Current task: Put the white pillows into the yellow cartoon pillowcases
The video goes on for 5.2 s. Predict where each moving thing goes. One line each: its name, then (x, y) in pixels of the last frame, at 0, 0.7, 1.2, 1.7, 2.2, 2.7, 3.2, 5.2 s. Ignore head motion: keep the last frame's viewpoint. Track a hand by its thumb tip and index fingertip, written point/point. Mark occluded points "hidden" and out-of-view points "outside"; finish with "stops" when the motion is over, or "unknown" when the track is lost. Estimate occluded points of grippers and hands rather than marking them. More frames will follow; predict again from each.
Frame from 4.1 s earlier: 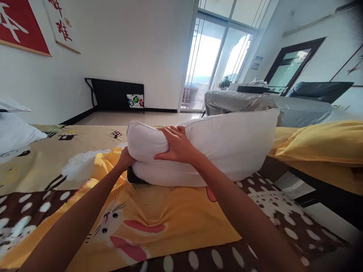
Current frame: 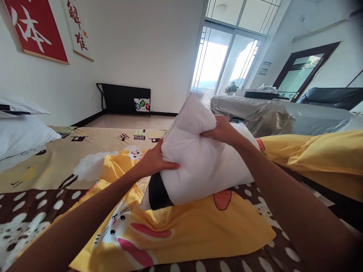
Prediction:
white pillow with black tape: (201, 160) (221, 154) (225, 155) (210, 151) (199, 154) (199, 154) (189, 147) (200, 172)
yellow rabbit-print pillowcase: (162, 225) (162, 225) (155, 221) (150, 219) (150, 219) (150, 219) (150, 219) (147, 215)
right hand: (201, 133)/(203, 129) (155, 196)/(150, 176) (159, 191)/(150, 173) (160, 180)/(152, 160) (165, 181)/(158, 157) (170, 166)/(167, 160) (185, 143)/(195, 140) (169, 168)/(165, 166)

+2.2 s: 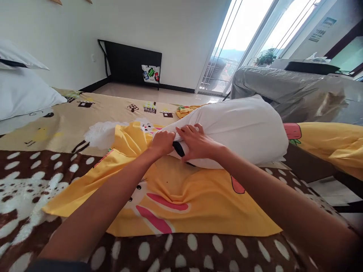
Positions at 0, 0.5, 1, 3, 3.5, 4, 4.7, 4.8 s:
white pillow with black tape: (230, 133) (228, 133) (236, 119) (231, 153) (243, 149) (253, 146) stops
yellow rabbit-print pillowcase: (164, 193) (164, 193) (164, 193) (163, 189) (168, 186) (169, 186) (162, 188) (162, 187)
left hand: (171, 145)/(172, 139) (177, 145)/(179, 141) (181, 115)/(184, 103) (154, 132)/(156, 134) (168, 123)/(172, 123) (148, 140)/(151, 135) (167, 188)/(162, 181) (164, 189)/(156, 183)
right hand: (182, 158)/(176, 131) (188, 143)/(185, 136) (225, 115)/(238, 113) (190, 145)/(184, 143) unknown

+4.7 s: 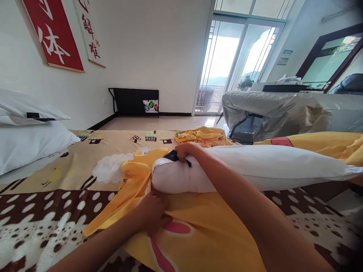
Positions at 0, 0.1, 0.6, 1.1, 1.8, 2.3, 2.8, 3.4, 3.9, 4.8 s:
white pillow with black tape: (244, 168) (243, 169) (252, 184) (260, 181) (267, 186) (266, 196) (256, 200) (248, 200) (243, 202) (242, 208)
yellow rabbit-print pillowcase: (164, 219) (164, 219) (172, 218) (179, 227) (181, 233) (178, 208) (169, 202) (158, 201) (147, 201) (156, 192)
left hand: (168, 219)/(164, 212) (165, 220)/(157, 214) (172, 192)/(167, 197) (171, 211)/(164, 216) (193, 219)/(191, 224) (181, 209)/(189, 206) (161, 225)/(159, 224) (183, 244)/(180, 241) (118, 180)/(120, 187) (132, 131)/(130, 133)
right hand: (185, 162)/(179, 159) (185, 162)/(179, 158) (187, 191)/(176, 173) (194, 204)/(189, 205) (223, 199)/(202, 195) (193, 192)/(184, 186) (208, 207)/(186, 202) (182, 201)/(180, 199) (164, 217)/(164, 209) (209, 227)/(185, 201)

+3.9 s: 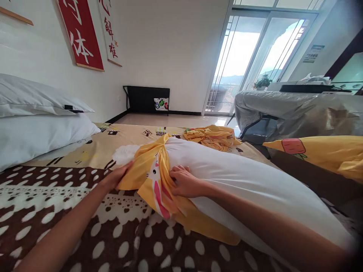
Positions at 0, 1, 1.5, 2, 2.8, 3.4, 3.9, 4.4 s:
white pillow with black tape: (241, 183) (237, 179) (239, 175) (229, 177) (222, 176) (225, 186) (235, 168) (222, 179)
yellow rabbit-print pillowcase: (159, 181) (168, 170) (173, 174) (164, 184) (163, 186) (173, 172) (170, 184) (172, 172)
left hand: (136, 162)/(137, 168) (150, 122)/(147, 124) unknown
right hand: (173, 191)/(174, 186) (210, 192)/(193, 175) (218, 194)/(205, 183) (168, 158)/(172, 161) (151, 174)/(154, 171) (168, 147)/(177, 153) (134, 145)/(130, 150) (138, 116)/(139, 118)

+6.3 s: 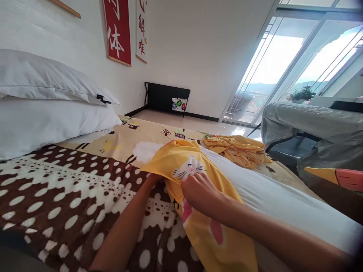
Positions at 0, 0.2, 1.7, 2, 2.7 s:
white pillow with black tape: (267, 198) (269, 198) (316, 209) (330, 216) (298, 223)
yellow rabbit-print pillowcase: (199, 196) (201, 202) (214, 174) (213, 184) (207, 186)
right hand: (191, 193)/(190, 197) (194, 187)/(196, 194) (275, 233)/(247, 220) (255, 195)/(238, 190) (234, 175)/(233, 174)

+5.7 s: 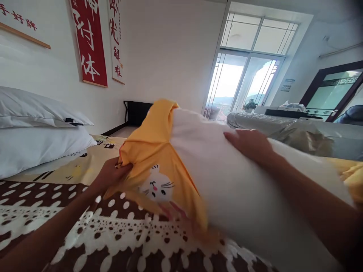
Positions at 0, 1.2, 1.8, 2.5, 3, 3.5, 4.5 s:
white pillow with black tape: hidden (263, 198) (259, 190) (255, 192) (272, 200) (264, 199) (247, 198)
yellow rabbit-print pillowcase: (159, 170) hidden (141, 171) (151, 152) (148, 155) (165, 149) (169, 162)

